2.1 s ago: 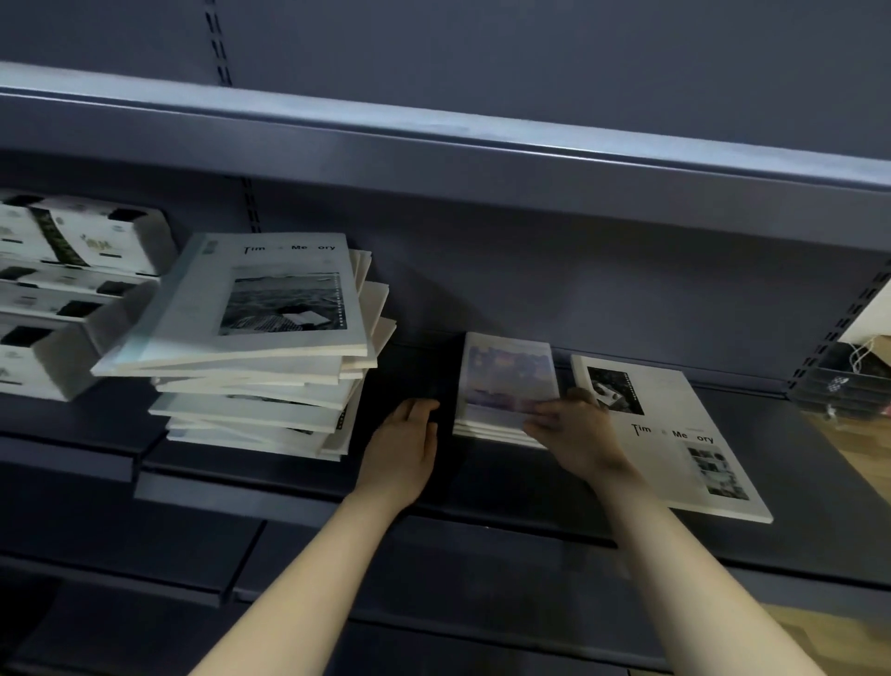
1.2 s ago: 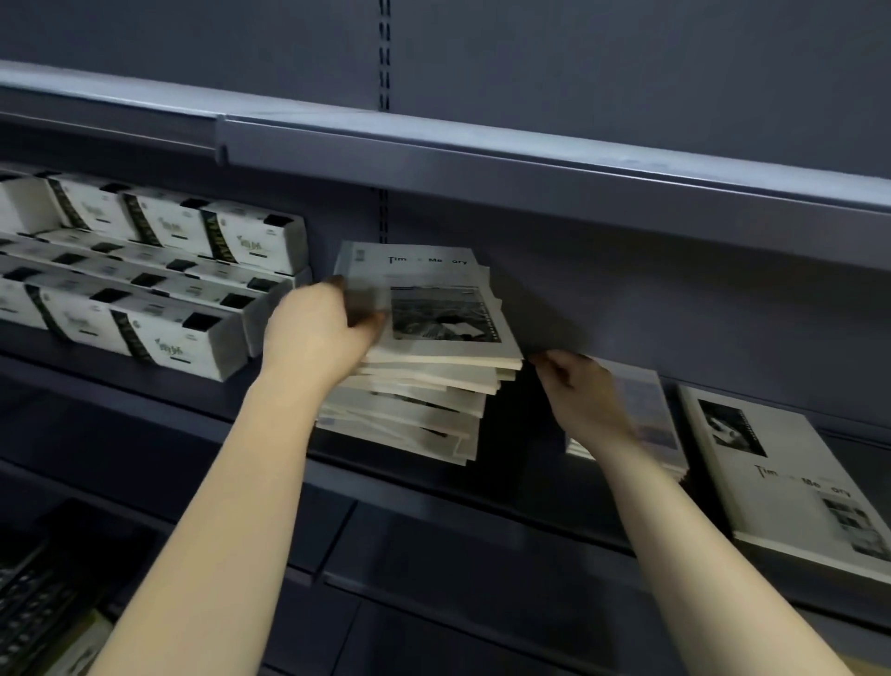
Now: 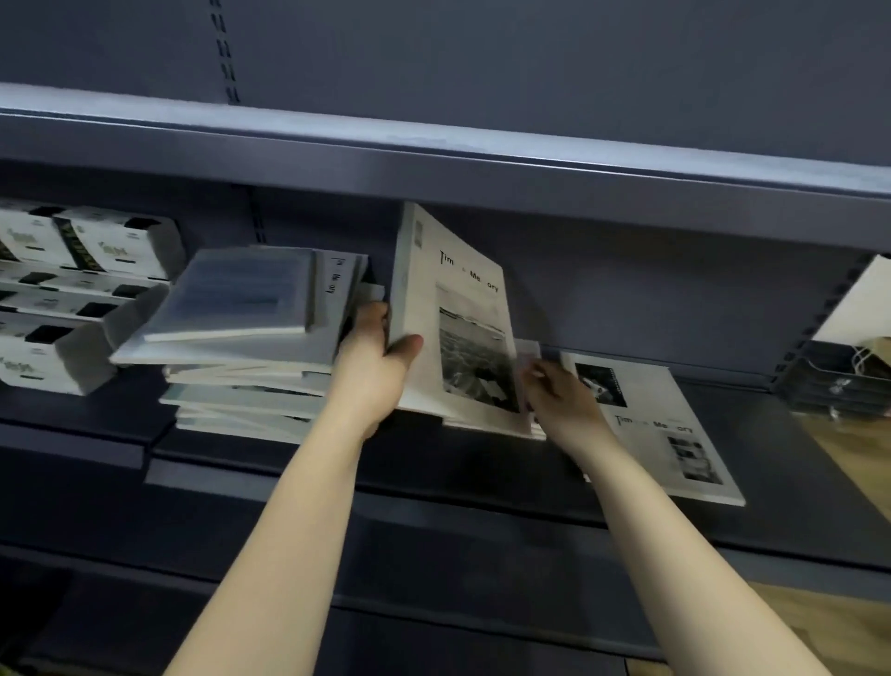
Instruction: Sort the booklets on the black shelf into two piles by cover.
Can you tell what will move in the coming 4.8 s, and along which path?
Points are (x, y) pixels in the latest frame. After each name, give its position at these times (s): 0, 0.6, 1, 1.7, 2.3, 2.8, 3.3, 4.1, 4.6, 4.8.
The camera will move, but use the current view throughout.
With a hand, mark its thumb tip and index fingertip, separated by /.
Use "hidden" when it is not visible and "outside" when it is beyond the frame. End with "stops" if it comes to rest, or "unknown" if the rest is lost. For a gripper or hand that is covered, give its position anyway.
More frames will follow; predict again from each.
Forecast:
white Time Memory booklet with sea photo: (457, 323) (642, 383) (659, 440) (642, 421) stops
small blue booklet with lighthouse cover: (239, 291) (239, 291) (239, 291) (239, 291) (239, 291) (239, 291) (239, 291) (239, 291) (268, 292) (283, 294)
left hand: (419, 333)/(392, 302) (579, 398)/(568, 390) (550, 439)/(544, 407) (544, 439)/(531, 402) (544, 439)/(528, 401) (544, 440)/(530, 404) (543, 440)/(525, 404) (448, 346)/(439, 317) (250, 300)/(191, 292) (264, 303)/(183, 291)
right hand: (521, 365)/(518, 360) (721, 447)/(714, 443) (726, 489)/(754, 492) (680, 485)/(717, 471) (683, 485)/(705, 461) (688, 483)/(700, 456) (688, 489)/(704, 455) (554, 406)/(549, 386) (440, 392)/(435, 383) (419, 387)/(415, 376)

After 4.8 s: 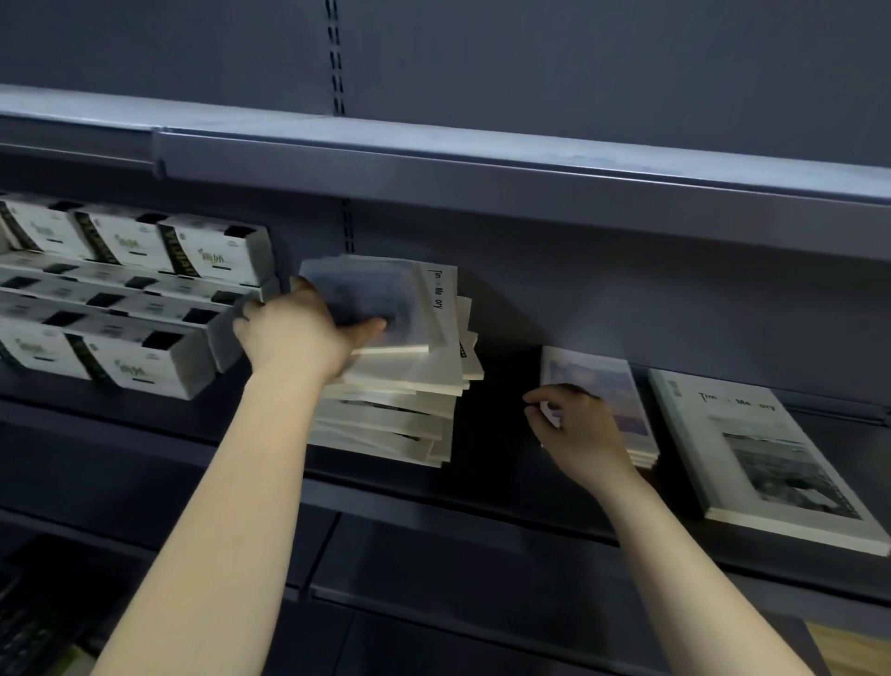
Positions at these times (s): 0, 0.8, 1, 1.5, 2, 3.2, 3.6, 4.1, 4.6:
small blue booklet with lighthouse cover: (370, 304) (485, 302) (542, 324) (611, 413) (605, 416) (592, 391) stops
left hand: (383, 319)/(301, 304) (469, 306)/(448, 290) (536, 334)/(514, 313) (550, 406)/(536, 395) (549, 437)/(528, 417) (537, 444)/(522, 423) (537, 442)/(521, 423) (572, 425)/(567, 398) (496, 346)/(485, 320)
right hand: (529, 408)/(522, 397) (581, 385)/(560, 393) (646, 381)/(606, 391) (689, 447)/(675, 441) (641, 469)/(650, 436) (625, 437)/(643, 419) (625, 436)/(644, 419) (634, 443)/(639, 414) (573, 398)/(566, 380)

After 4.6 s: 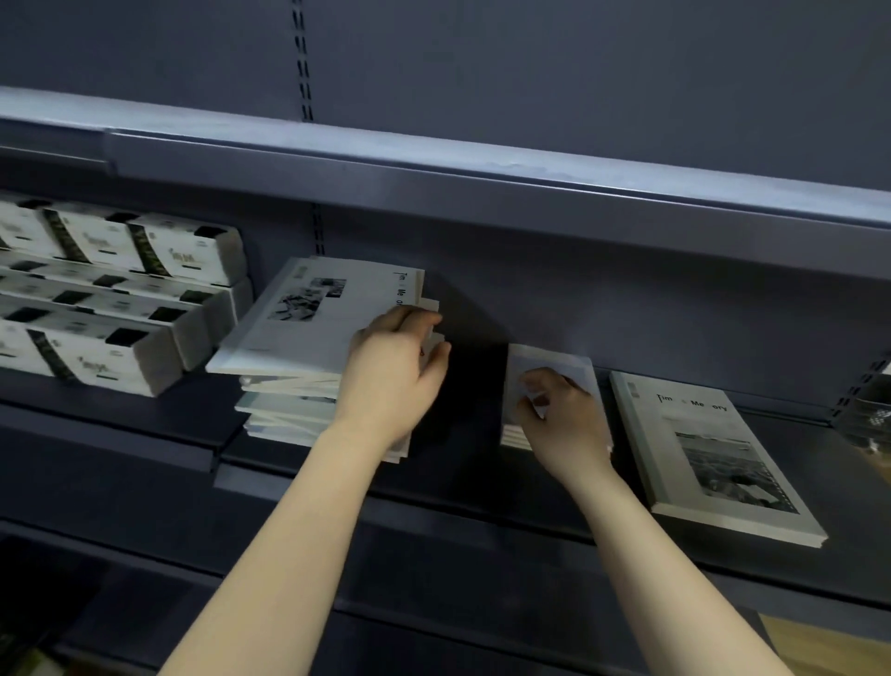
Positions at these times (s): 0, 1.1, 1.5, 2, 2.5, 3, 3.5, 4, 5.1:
white Time Memory booklet with photo collage: (327, 314) (351, 307) (459, 338) (594, 377) (702, 428) (709, 455) (698, 446) (697, 446) (707, 447)
left hand: (443, 343)/(435, 319) (278, 307)/(262, 292) (413, 345)/(402, 332) (556, 400)/(543, 392) (617, 447)/(617, 450) (605, 476)/(610, 459) (609, 481)/(609, 458) (609, 479)/(609, 458) (543, 401)/(537, 382)
right hand: (522, 395)/(518, 379) (485, 414)/(484, 396) (566, 423)/(560, 422) (658, 442)/(660, 433) (798, 473)/(805, 470) (795, 501)/(802, 486) (763, 525)/(775, 486) (760, 526)/(769, 489) (683, 475)/(671, 457)

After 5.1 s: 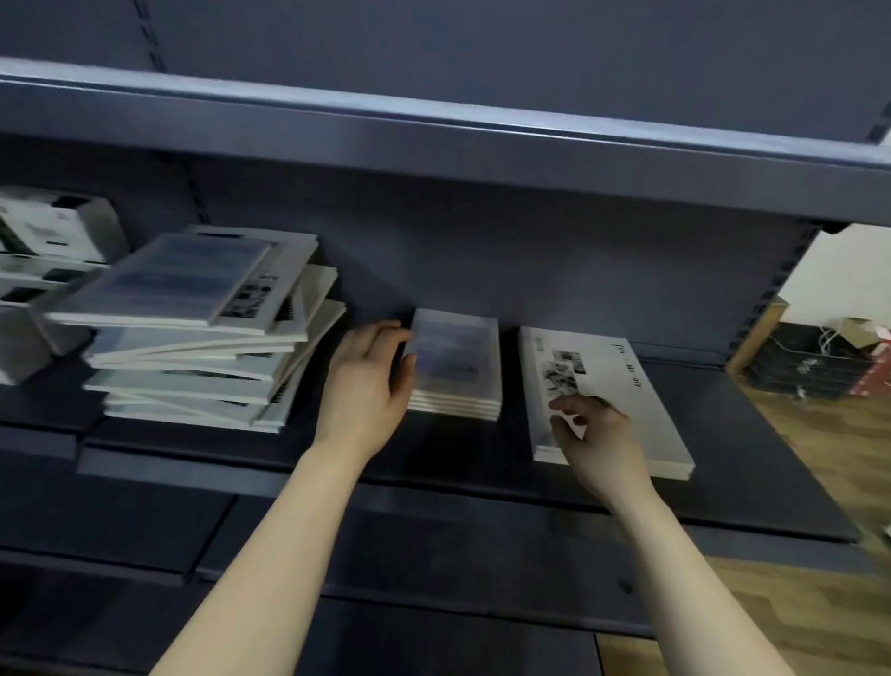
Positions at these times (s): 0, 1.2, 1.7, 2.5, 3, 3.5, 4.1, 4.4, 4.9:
small blue Fine Day booklet: (170, 277) (202, 272) (377, 285) (463, 354) (453, 357) (444, 350) (441, 344) stops
left hand: (405, 357)/(403, 339) (131, 280)/(81, 265) (298, 306)/(294, 288) (365, 389)/(362, 381) (364, 408)/(367, 396) stops
right hand: (555, 421)/(547, 405) (395, 398)/(387, 385) (449, 343)/(417, 359) (501, 386)/(496, 381) (464, 409)/(482, 381) (465, 400)/(482, 376) stops

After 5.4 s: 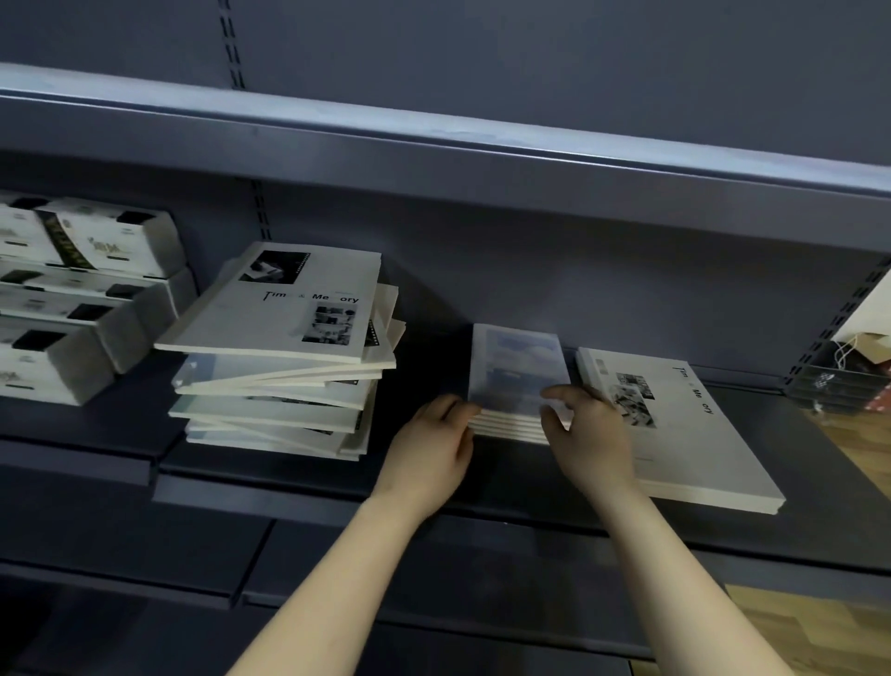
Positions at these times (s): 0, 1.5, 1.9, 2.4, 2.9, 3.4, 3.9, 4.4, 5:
white Time Memory booklet with two corner photos: (283, 300) (316, 289) (461, 317) (590, 362) (672, 410) (684, 430) (673, 420) stops
left hand: (469, 428)/(478, 404) (228, 307)/(227, 281) (391, 370)/(381, 340) (537, 412)/(518, 380) (564, 445)/(550, 452) (552, 455)/(543, 460) (548, 457)/(540, 460) stops
right hand: (547, 410)/(542, 394) (469, 422)/(459, 416) (572, 376)/(531, 391) (655, 442)/(657, 426) (772, 471)/(753, 454) (748, 482)/(762, 463) (709, 496)/(728, 458) (719, 489)/(735, 457) (717, 490)/(737, 464)

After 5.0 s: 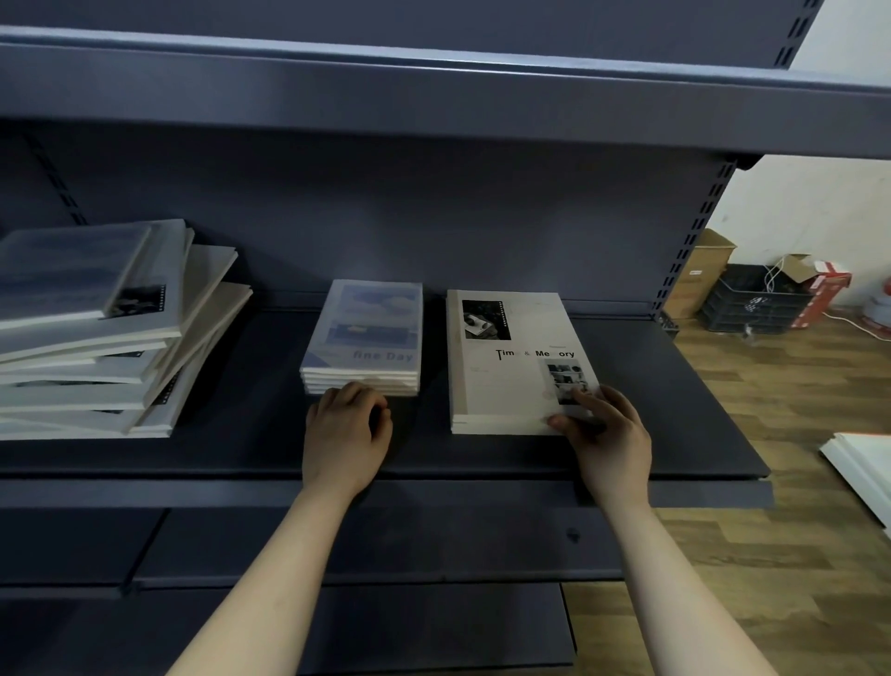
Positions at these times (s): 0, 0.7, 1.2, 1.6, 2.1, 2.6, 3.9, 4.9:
small blue Fine Day booklet: (58, 272) (58, 272) (58, 272) (68, 275) (81, 262) (281, 263) (385, 345) (374, 320)
left hand: (383, 413)/(382, 411) (378, 414)/(383, 406) (209, 333)/(220, 313) outside outside (171, 298)/(169, 290) (282, 400)/(282, 385) (280, 402)/(283, 386)
right hand: (553, 420)/(574, 393) (553, 397)/(555, 391) (407, 395)/(394, 385) (326, 383)/(309, 374) (309, 385)/(295, 373) (341, 325)/(328, 319) (391, 394)/(397, 357) (376, 369)/(389, 354)

